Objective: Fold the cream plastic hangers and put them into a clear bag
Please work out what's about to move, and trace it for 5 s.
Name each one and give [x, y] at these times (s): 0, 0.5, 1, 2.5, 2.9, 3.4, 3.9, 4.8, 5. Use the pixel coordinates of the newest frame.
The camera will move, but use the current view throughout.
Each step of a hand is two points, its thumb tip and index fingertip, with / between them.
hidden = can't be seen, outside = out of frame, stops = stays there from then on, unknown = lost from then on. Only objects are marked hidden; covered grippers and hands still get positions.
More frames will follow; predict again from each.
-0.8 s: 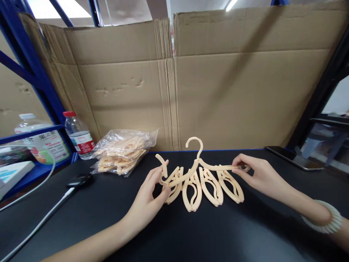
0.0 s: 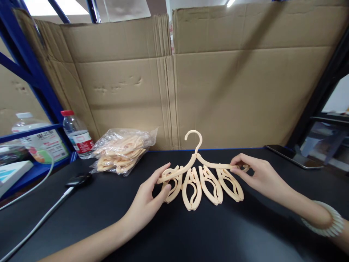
cream folding hanger: [195, 156] [194, 160] [192, 158] [198, 205] [198, 199] [202, 197] [202, 195] [242, 170] [254, 175]
left hand: [170, 183]/[170, 165] [170, 179]/[169, 190] [170, 177]/[169, 188] [185, 192]/[179, 199] [185, 202]/[186, 177] [188, 224]/[191, 181] [189, 218]/[190, 177] [182, 226]/[192, 190] [181, 217]/[193, 192]
right hand: [231, 166]/[232, 169] [242, 166]/[230, 165] [244, 168]/[228, 163] [219, 215]/[203, 203] [220, 221]/[201, 190] [225, 231]/[203, 191] [226, 231]/[203, 188] [237, 158]/[234, 166] [240, 163]/[250, 173]

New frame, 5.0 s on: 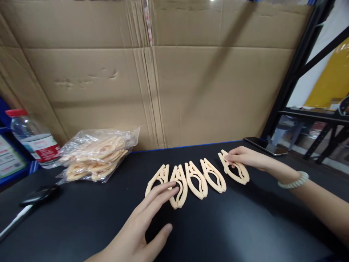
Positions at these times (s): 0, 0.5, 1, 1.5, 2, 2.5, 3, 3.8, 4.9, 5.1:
cream folding hanger: [234, 167] [229, 174] [220, 167] [205, 152] [204, 152] [204, 152] [204, 152] [204, 151] [218, 154] [210, 171]
cream folding hanger: [213, 176] [213, 176] [204, 168] [192, 153] stops
cream folding hanger: [196, 180] [196, 180] [188, 173] [178, 156] stops
cream folding hanger: [178, 186] [178, 186] [172, 177] [164, 157] stops
cream folding hanger: [158, 181] [158, 182] [154, 177] [151, 158] stops
clear plastic bag: [103, 138] [103, 138] [103, 138] [103, 138] [94, 139] [195, 196] [193, 204] [195, 201] stops
left hand: [165, 220]/[177, 192] [173, 231]/[185, 198] [176, 220]/[178, 186] [170, 180]/[170, 160] [129, 155]/[129, 147] [179, 252]/[207, 239] [178, 226]/[190, 193] [179, 235]/[194, 232] [177, 230]/[194, 212] [178, 232]/[194, 211]
right hand: [222, 157]/[231, 166] [230, 204]/[214, 168] [204, 215]/[193, 179] [187, 174]/[183, 158] [198, 171]/[193, 167] [209, 153]/[200, 152] [188, 201]/[182, 175] [209, 155]/[198, 151] [223, 143]/[222, 143] [219, 161]/[224, 154]

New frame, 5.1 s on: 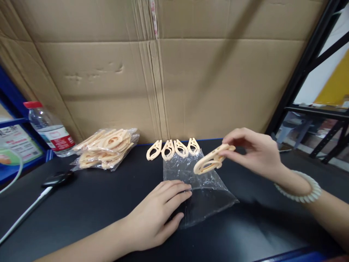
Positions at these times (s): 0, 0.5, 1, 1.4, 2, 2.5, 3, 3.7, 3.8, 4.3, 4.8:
cream folding hanger: [212, 160] [214, 227] [201, 181] [200, 168] [200, 174] stops
cream folding hanger: [194, 147] [194, 147] [194, 147] [194, 147] [193, 147] [216, 152] [226, 146] [175, 173] [174, 172] stops
cream folding hanger: [181, 148] [181, 148] [181, 148] [181, 148] [181, 148] [181, 148] [181, 148] [181, 148] [181, 148] [180, 149] [196, 151]
clear plastic bag: [195, 188] [195, 186] [191, 186] [190, 186] [194, 192] [194, 197] [193, 199] [189, 190] [187, 189] [194, 195] [194, 190]
left hand: [180, 213]/[195, 196] [179, 214]/[193, 196] [179, 213]/[197, 193] [179, 217]/[199, 197] [179, 221]/[199, 202] [179, 224]/[198, 205] [180, 224]/[198, 203] [176, 221]/[193, 192] [176, 221]/[192, 192] [175, 224]/[193, 194] [176, 221]/[194, 192]
right hand: [220, 151]/[225, 145] [238, 248]/[231, 261] [205, 206]/[209, 211] [203, 188]/[207, 195] [202, 145]/[186, 144] [229, 156]/[219, 153] [233, 138]/[231, 136] [188, 204]/[184, 200] [192, 202]/[186, 199] [187, 144]/[175, 143] unknown

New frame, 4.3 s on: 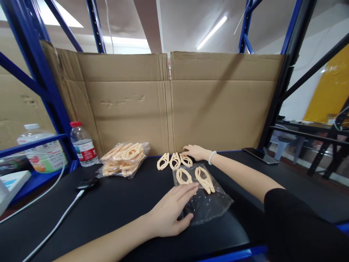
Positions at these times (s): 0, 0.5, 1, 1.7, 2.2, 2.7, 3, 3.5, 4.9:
cream folding hanger: [186, 160] [200, 161] [228, 162] [202, 173] stops
cream folding hanger: [175, 161] [175, 161] [175, 161] [175, 161] [175, 161] [190, 158] [209, 153] [202, 191] [182, 173]
cream folding hanger: [163, 162] [163, 162] [163, 162] [163, 162] [163, 162] [163, 162] [163, 162] [163, 162] [171, 157]
clear plastic bag: [201, 192] [201, 189] [200, 189] [197, 188] [200, 190] [198, 189] [200, 189] [197, 186] [198, 189]
left hand: [188, 215]/[200, 191] [188, 213]/[201, 190] [188, 210]/[202, 189] [188, 210]/[200, 188] [188, 212]/[201, 188] [187, 211]/[200, 188] stops

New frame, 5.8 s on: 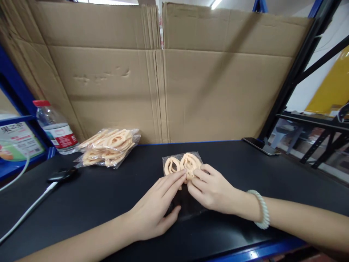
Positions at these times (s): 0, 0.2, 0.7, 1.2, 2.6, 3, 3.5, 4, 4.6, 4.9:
cream folding hanger: [172, 166] [172, 166] [172, 172] [170, 175] [168, 173] [138, 172] [99, 172] hidden hidden hidden
clear plastic bag: [185, 182] [189, 183] [187, 184] [186, 177] [184, 174] [181, 173] [121, 161] [109, 136] [114, 136] [108, 136]
left hand: [176, 204]/[190, 178] [174, 204]/[189, 185] [164, 198]/[168, 203] [160, 187]/[158, 186] [161, 192]/[166, 193] [144, 176]/[151, 183] [89, 131]/[94, 141] [98, 114]/[95, 114] [97, 138]/[96, 136] [61, 180]/[38, 188]
right hand: [191, 187]/[192, 189] [203, 182]/[197, 182] [210, 188]/[213, 188] [205, 174]/[207, 171] [209, 182]/[204, 185] [207, 165]/[203, 171] [139, 128]/[139, 123] [120, 121]/[124, 120] [166, 151]/[165, 153] [181, 176]/[182, 179]

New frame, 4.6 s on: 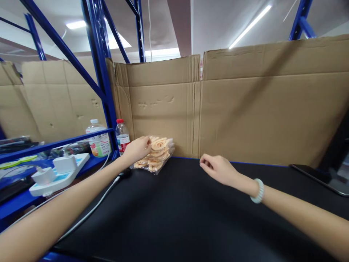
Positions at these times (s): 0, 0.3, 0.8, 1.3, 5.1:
black device with white cable: [125, 173] [125, 172] [125, 169] [121, 163] hidden
left hand: [150, 145]/[149, 144] [128, 173]/[118, 175] [122, 171]/[118, 176] [120, 164]/[116, 169] unknown
right hand: [202, 163]/[202, 166] [218, 190]/[218, 194] [222, 199]/[224, 205] [220, 202]/[222, 208] unknown

